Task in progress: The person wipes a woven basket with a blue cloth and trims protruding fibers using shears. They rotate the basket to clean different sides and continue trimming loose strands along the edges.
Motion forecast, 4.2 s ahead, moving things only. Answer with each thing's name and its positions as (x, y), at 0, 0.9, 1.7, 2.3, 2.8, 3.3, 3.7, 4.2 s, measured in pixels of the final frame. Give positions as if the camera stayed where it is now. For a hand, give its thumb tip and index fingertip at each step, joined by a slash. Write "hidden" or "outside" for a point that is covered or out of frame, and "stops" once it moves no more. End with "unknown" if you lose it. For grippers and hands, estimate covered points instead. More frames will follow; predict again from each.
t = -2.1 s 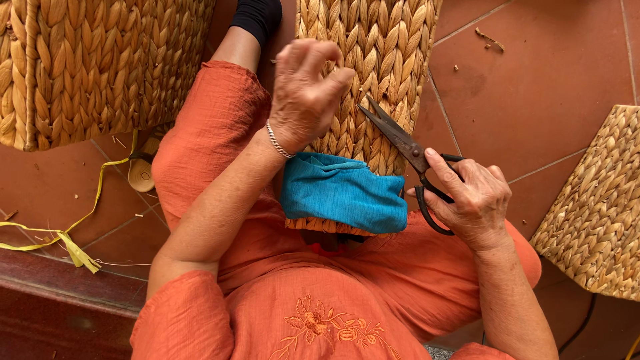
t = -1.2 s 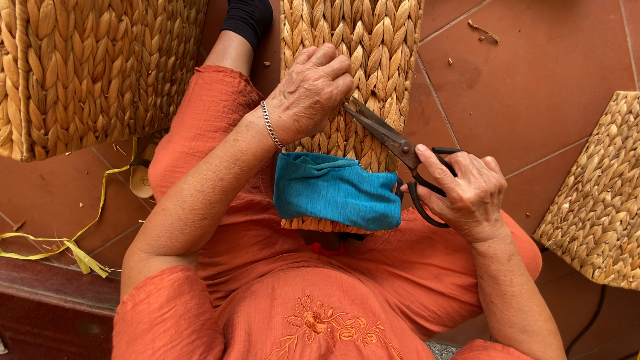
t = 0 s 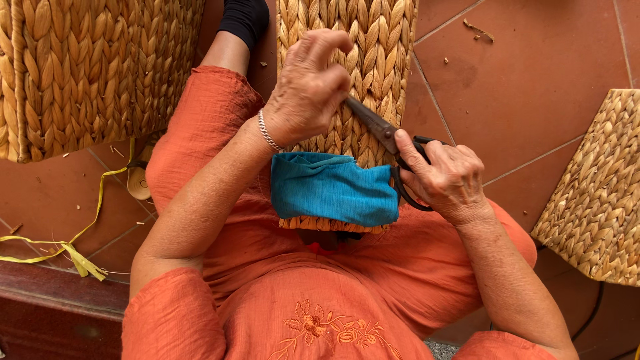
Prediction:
woven rectangular basket: (343, 100) (343, 96) (350, 86) (349, 96) (357, 100) (351, 104) (356, 91) (344, 94)
blue cloth: (333, 190) (333, 190) (333, 190) (351, 2) (327, 215) outside (331, 218) hidden
black metal shears: (388, 135) (438, 110) stops
left hand: (341, 84)/(334, 88) (303, 116)/(313, 114) (271, 108)/(304, 111) (289, 131)/(324, 134) stops
right hand: (404, 164)/(400, 131) (419, 140)/(437, 114) (356, 163)/(363, 123) (389, 25)/outside (351, 215)/(340, 205) (437, 10)/outside (353, 218)/(341, 207) unknown

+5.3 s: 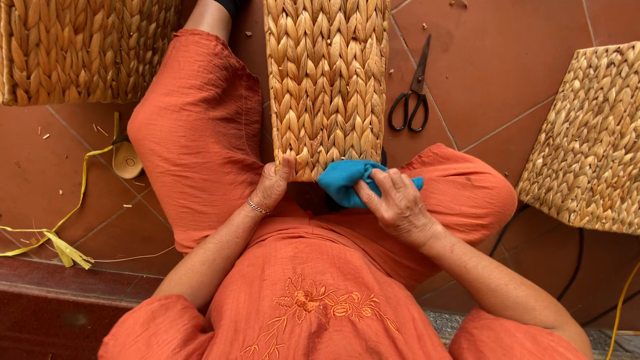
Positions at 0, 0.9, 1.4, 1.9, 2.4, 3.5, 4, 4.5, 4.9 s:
woven rectangular basket: (328, 80) (315, 61) (249, 55) (225, 56) (235, 60) (242, 68) (234, 67) (225, 70) (231, 73)
blue cloth: (352, 181) (382, 140) (268, 127) outside outside (204, 89) (309, 27) (371, 22) (345, 18)
left hand: (289, 154)/(290, 175) (265, 124)/(273, 149) (35, 70)/(134, 45) (26, 86)/(111, 57) (91, 144)/(121, 124) (101, 63)/(95, 48) (101, 67)/(91, 49) (98, 71)/(89, 56) (100, 70)/(92, 54)
right hand: (372, 185)/(358, 171) (385, 173)/(391, 151) (286, 157)/(297, 122) outside outside (250, 104)/(246, 79) (301, 66)/(306, 58) (354, 20)/(369, 6) (336, 26)/(351, 5)

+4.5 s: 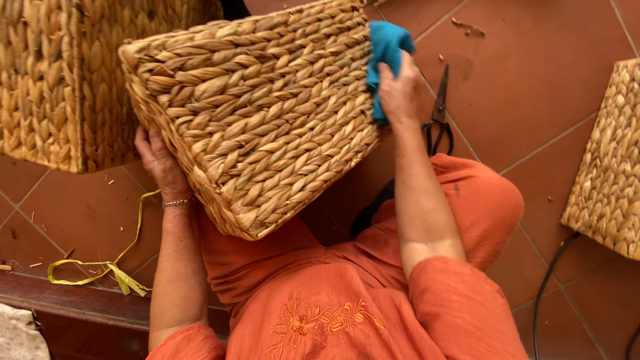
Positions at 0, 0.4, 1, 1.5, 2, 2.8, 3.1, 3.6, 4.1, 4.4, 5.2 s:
woven rectangular basket: (254, 115) (260, 117) (271, 116) (275, 108) (278, 103) (269, 113) (257, 111) (247, 113) (249, 108) (250, 99) (270, 106)
blue cloth: (388, 58) (361, 58) (301, 17) (266, 96) (420, 86) (387, 108) (276, 157) (284, 159) (422, 102) (199, 193) (172, 117)
left hand: (150, 129)/(144, 116) (152, 128)/(146, 113) (154, 130)/(147, 115) (158, 117)/(148, 106) (158, 107)/(147, 98) (154, 114)/(146, 101) (146, 117)/(143, 101) (140, 124)/(139, 108) (141, 121)/(137, 105) (137, 126)/(134, 110) (146, 131)/(145, 116)
right hand: (371, 59)/(384, 44) (353, 67)/(366, 46) (313, 45)/(313, 15) (266, 132)/(279, 94) (397, 86)/(420, 69) (376, 125)/(393, 110) (308, 173)/(308, 151) (310, 182)/(312, 159) (403, 99)/(423, 85) (253, 189)/(245, 176) (231, 129)/(213, 106)

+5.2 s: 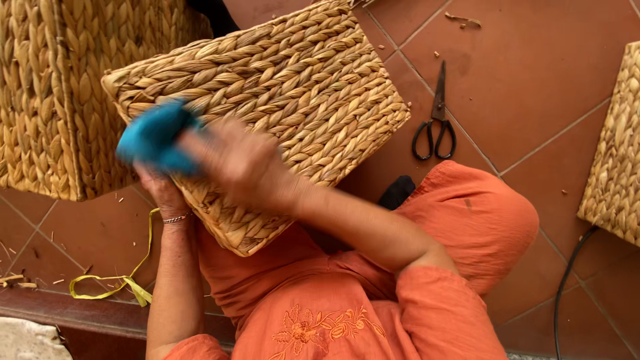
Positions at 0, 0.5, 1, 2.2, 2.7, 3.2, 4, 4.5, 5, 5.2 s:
woven rectangular basket: (265, 115) (264, 122) (263, 117) (273, 115) (261, 117) (268, 111) (248, 122) stops
blue cloth: (160, 138) (339, 63) (393, 63) (407, 68) (353, 99) (400, 117) (251, 177) outside outside outside
left hand: (144, 150)/(144, 134) (152, 148)/(148, 134) (154, 135)/(150, 123) (163, 126)/(152, 116) (161, 84)/(139, 60) (159, 80)/(137, 55) (284, 208)/(223, 139) outside (166, 51)/(169, 37) (183, 63)/(188, 53)
right hand: (220, 144)/(199, 124) (333, 90)/(346, 76) (379, 75)/(397, 56) (402, 65)/(414, 61) (347, 116)/(364, 92) (390, 111)/(414, 100) (296, 209)/(286, 156) (432, 97)/(440, 88) (423, 134)/(450, 107) (423, 118)/(452, 97)

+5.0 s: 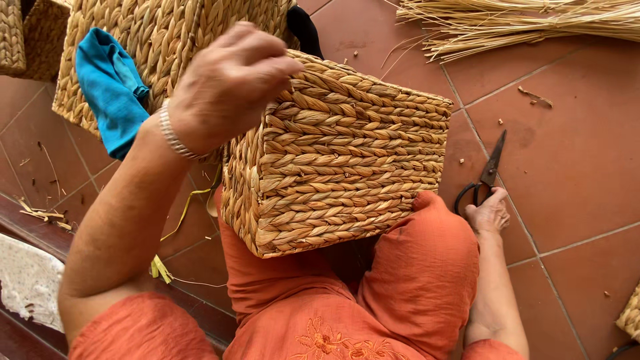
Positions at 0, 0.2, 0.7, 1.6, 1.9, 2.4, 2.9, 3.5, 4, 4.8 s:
woven rectangular basket: (333, 155) (333, 155) (333, 155) (319, 151) (320, 150) (329, 160) (324, 153) (447, 139) (438, 147) (438, 147)
black metal shears: (488, 175) (496, 182) (405, 135) (315, 97) (318, 103) (464, 128) (479, 159) outside (626, 193) (553, 262)
left hand: (277, 76)/(284, 67) (283, 88)/(290, 81) (288, 76)/(283, 73) (285, 136)/(259, 79) (285, 135)/(259, 78) (248, 137)/(233, 97) (228, 145)/(233, 131) (335, 78)/(351, 76) (358, 134)/(356, 124) (454, 194)/(454, 193)
right hand: (471, 199)/(505, 180) (475, 184)/(510, 171) (397, 167)/(422, 120) (341, 151)/(351, 93) (341, 152)/(354, 98) (449, 135)/(475, 125) (460, 156)/(474, 151) (628, 177)/outside (554, 210)/(599, 199) (512, 279)/(533, 254)

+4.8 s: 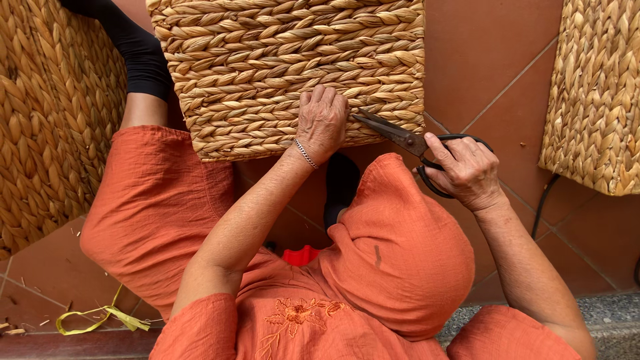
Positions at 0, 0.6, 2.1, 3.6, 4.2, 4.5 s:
woven rectangular basket: (295, 68) (295, 68) (309, 64) stops
black metal shears: (410, 141) (396, 132) (416, 108) (265, 137) (261, 139) (251, 139)
left hand: (343, 109)/(342, 108) (338, 94)/(341, 94) (284, 165)/(295, 138) (211, 140)/(205, 140) (188, 141)/(185, 138) (223, 165)/(216, 137)
right hand: (422, 165)/(427, 134) (414, 155)/(412, 123) (406, 139)/(431, 108) (293, 151)/(266, 124) (284, 155)/(261, 126) (277, 157)/(250, 123)

